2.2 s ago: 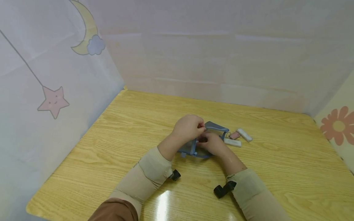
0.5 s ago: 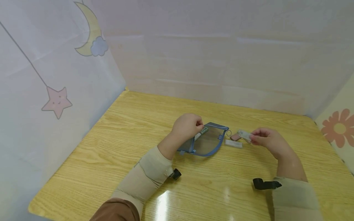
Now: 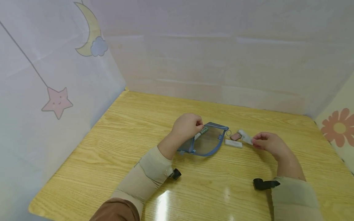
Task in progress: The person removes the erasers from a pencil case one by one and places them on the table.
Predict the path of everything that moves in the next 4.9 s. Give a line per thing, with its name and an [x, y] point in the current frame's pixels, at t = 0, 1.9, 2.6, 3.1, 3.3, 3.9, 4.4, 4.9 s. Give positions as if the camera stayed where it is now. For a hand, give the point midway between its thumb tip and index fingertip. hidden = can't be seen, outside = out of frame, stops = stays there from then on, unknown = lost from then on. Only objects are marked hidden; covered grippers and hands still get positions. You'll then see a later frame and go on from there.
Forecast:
right hand: [256, 140] [255, 142] [236, 134] [210, 141] [206, 141] [205, 138] [203, 140] [201, 141]

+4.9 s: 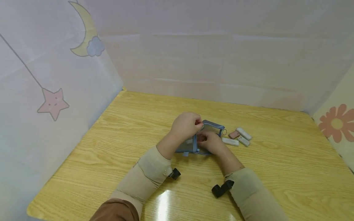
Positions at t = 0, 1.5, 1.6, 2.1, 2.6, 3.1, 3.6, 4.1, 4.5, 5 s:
thin white eraser: hidden [216, 129] [219, 128] [226, 127] [226, 131] [224, 135] stops
left hand: [205, 127] [200, 124] [200, 123] [198, 121] [197, 121] [196, 120] [197, 120] [199, 121] [200, 122] [203, 124]
right hand: [200, 140] [223, 131] [225, 130] [233, 130] [233, 133] [232, 136] [233, 136] [230, 129] [223, 130] [205, 139]

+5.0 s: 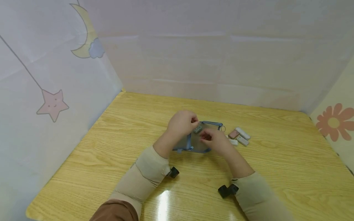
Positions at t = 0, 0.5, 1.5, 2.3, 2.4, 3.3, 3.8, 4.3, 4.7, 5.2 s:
green patterned eraser: [198, 128] hidden hidden hidden hidden [197, 139] [193, 138] [202, 132] [225, 126] [239, 129]
right hand: [204, 139] [202, 138] [204, 132] [203, 136] [203, 136] [200, 140] [200, 140] [210, 135] [232, 129] [248, 131]

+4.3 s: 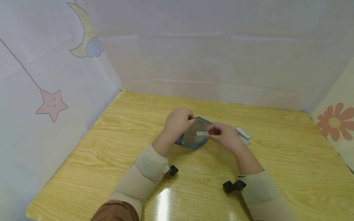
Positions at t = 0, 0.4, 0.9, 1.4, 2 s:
green patterned eraser: [202, 133] [225, 127] [240, 130] [239, 135] [237, 136]
left hand: [198, 122] [197, 123] [197, 126] [197, 131] [197, 134]
right hand: [210, 135] [233, 129] [249, 131] [248, 137] [246, 138]

